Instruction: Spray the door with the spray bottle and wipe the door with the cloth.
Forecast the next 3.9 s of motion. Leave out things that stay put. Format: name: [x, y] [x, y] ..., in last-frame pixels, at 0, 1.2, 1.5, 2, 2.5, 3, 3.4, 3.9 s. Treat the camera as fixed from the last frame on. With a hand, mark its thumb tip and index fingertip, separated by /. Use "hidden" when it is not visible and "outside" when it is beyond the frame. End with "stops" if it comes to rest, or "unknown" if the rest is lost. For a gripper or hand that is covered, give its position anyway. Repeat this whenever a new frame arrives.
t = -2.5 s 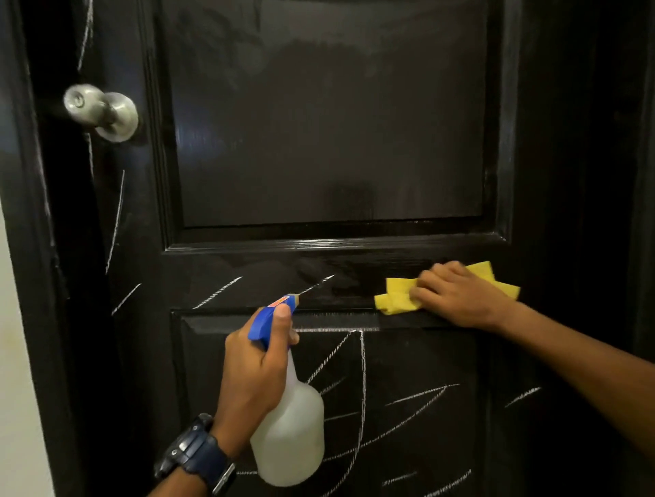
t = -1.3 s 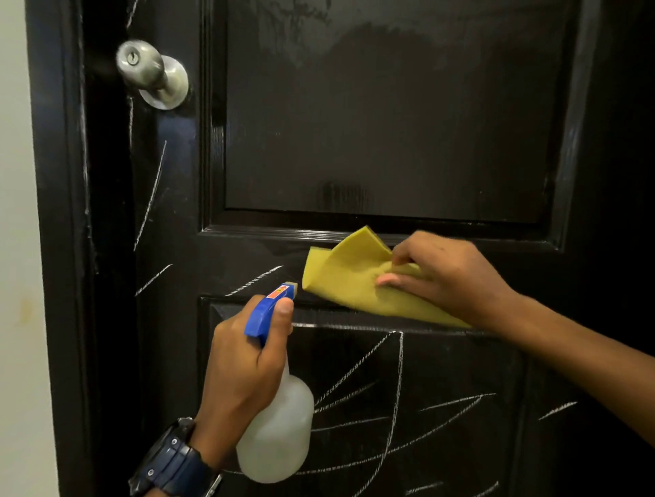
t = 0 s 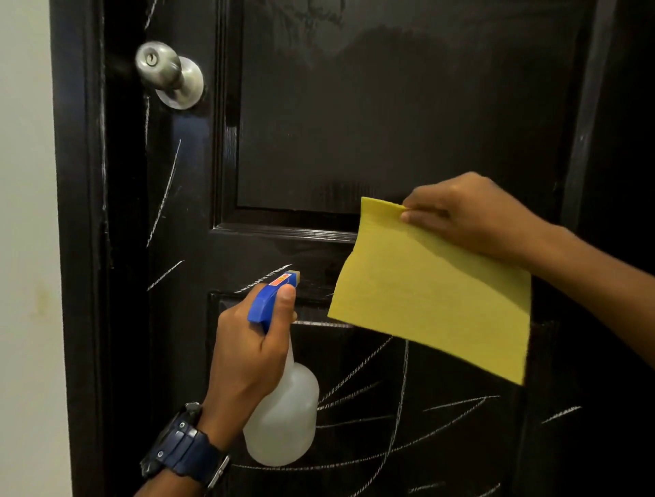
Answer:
translucent spray bottle with blue trigger head: [287, 391] [291, 393] [279, 395] [247, 390] [79, 423] [76, 410] [108, 398] [107, 397]
yellow cleaning cloth: [435, 287] [408, 288] [410, 286] [318, 276] [272, 274] [272, 277] [204, 179] [209, 303]
left hand: [283, 292]/[291, 317] [295, 298]/[297, 323] [288, 299]/[287, 324] [243, 289]/[254, 318] [104, 300]/[136, 315] [84, 297]/[121, 313] [107, 295]/[138, 306] [108, 288]/[128, 304]
right hand: [404, 210]/[398, 208] [396, 309]/[370, 277] [387, 312]/[360, 281] [305, 304]/[277, 270] [246, 297]/[227, 256] [247, 302]/[226, 261] [157, 200]/[158, 150] [169, 335]/[162, 291]

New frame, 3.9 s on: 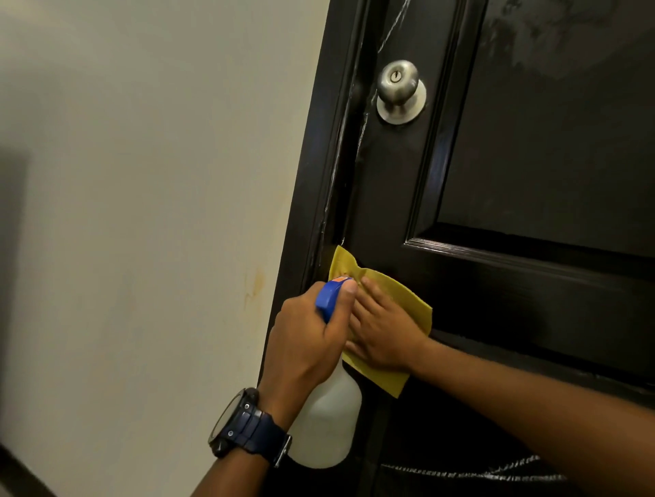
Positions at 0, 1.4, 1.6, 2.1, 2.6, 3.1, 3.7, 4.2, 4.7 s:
translucent spray bottle with blue trigger head: [332, 394] [287, 457] [280, 478] outside outside outside outside outside outside
yellow cleaning cloth: [381, 318] [343, 456] [368, 392] [394, 288] [352, 425] outside outside outside outside
left hand: [350, 285]/[345, 304] [312, 358]/[298, 378] [307, 378]/[289, 402] [303, 481]/outside outside outside outside outside outside
right hand: [342, 340]/[338, 295] [318, 477]/[307, 430] [340, 413]/[332, 362] [353, 292]/[368, 245] [316, 451]/[313, 397] outside outside outside outside

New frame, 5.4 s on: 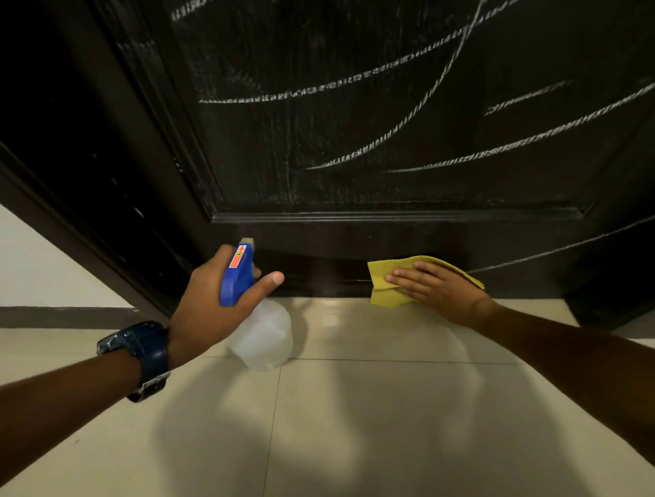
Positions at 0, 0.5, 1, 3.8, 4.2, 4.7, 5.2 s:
translucent spray bottle with blue trigger head: [260, 319] [240, 328] [255, 335] [274, 319] [335, 302] [396, 291] [458, 269]
yellow cleaning cloth: [418, 281] [403, 276] [386, 273] [476, 272] [559, 243] [514, 251] [572, 248]
left hand: [277, 277]/[255, 266] [272, 291]/[250, 277] [284, 307]/[266, 301] [301, 298]/[291, 288] [374, 272]/[358, 268] [437, 266]/[428, 257] [509, 236]/[498, 226]
right hand: [429, 291]/[390, 283] [411, 285]/[371, 278] [385, 294]/[363, 264] [489, 259]/[510, 267] [582, 232]/[590, 257] [543, 231]/[562, 249] [588, 228]/[608, 237]

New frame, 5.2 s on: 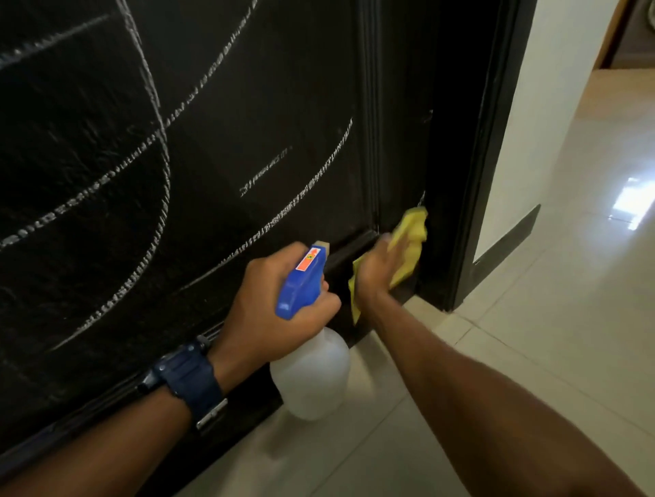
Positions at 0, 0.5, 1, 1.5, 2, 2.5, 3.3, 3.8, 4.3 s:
translucent spray bottle with blue trigger head: [309, 350] [308, 355] outside outside outside outside outside outside outside
yellow cleaning cloth: [391, 258] [381, 293] [250, 338] [102, 431] [144, 397] [261, 332] [338, 282] [363, 252] [289, 350]
left hand: [330, 290]/[318, 286] [323, 297]/[311, 292] outside outside outside outside outside [139, 494]/[149, 437] outside
right hand: [389, 238]/[405, 237] [386, 273]/[384, 278] [210, 375]/[238, 332] [107, 470]/[30, 483] [152, 421]/[77, 444] [283, 333]/[214, 360] [357, 286]/[307, 288] [369, 232]/[392, 233] [274, 350]/[297, 339]

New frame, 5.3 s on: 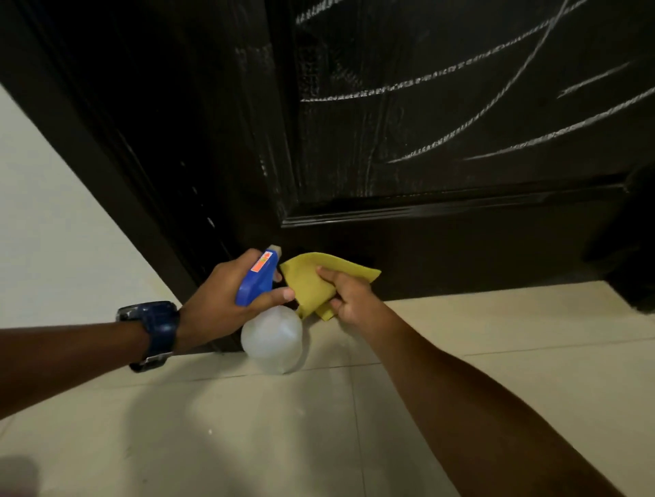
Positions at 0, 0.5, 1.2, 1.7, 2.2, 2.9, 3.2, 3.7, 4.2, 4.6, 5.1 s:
translucent spray bottle with blue trigger head: [271, 322] [287, 342] [274, 275] [268, 245] [261, 204] [202, 107] outside outside outside outside outside
yellow cleaning cloth: [320, 281] [429, 229] [467, 148] [364, 96] outside [343, 30] outside outside outside outside outside
left hand: [293, 293]/[280, 273] [319, 310]/[307, 283] [312, 223]/[283, 215] [291, 159]/[268, 175] [272, 90]/[250, 127] outside outside outside unknown
right hand: [309, 269]/[328, 272] [432, 200]/[475, 198] [487, 124]/[489, 121] [316, 148]/[314, 75] outside [299, 80]/outside outside outside outside outside outside

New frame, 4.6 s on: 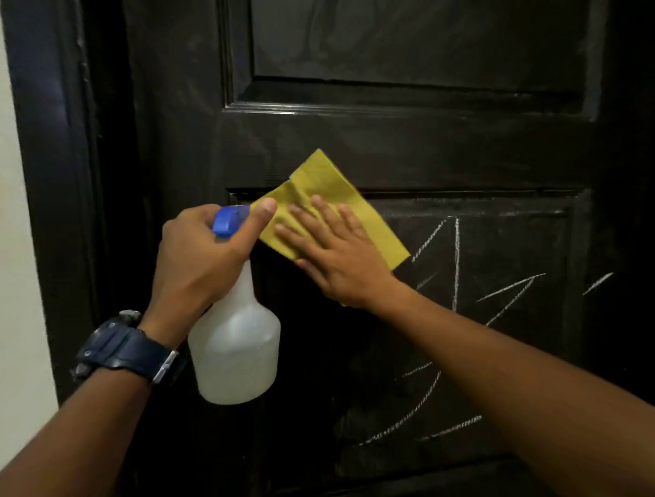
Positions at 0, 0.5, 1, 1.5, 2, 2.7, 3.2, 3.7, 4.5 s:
translucent spray bottle with blue trigger head: [235, 316] [334, 314] [363, 331] [450, 392] [459, 432] [415, 461] outside outside outside
yellow cleaning cloth: [327, 220] [456, 243] [566, 228] [546, 278] [536, 327] [440, 282] [409, 298] [348, 419] [337, 467]
left hand: [269, 197]/[239, 241] [367, 196]/[334, 241] [393, 228]/[369, 253] [480, 308]/[436, 331] [486, 351]/[446, 372] [421, 381]/[400, 404] [346, 455]/[323, 481] [311, 430]/[289, 455] [287, 433]/[268, 460]
right hand: [302, 259]/[287, 224] [416, 250]/[430, 214] [547, 227]/[572, 209] [525, 271]/[541, 244] [501, 322]/[514, 289] [408, 293]/[415, 257] [372, 313]/[396, 272] [325, 450]/[313, 402] outside/[294, 474]

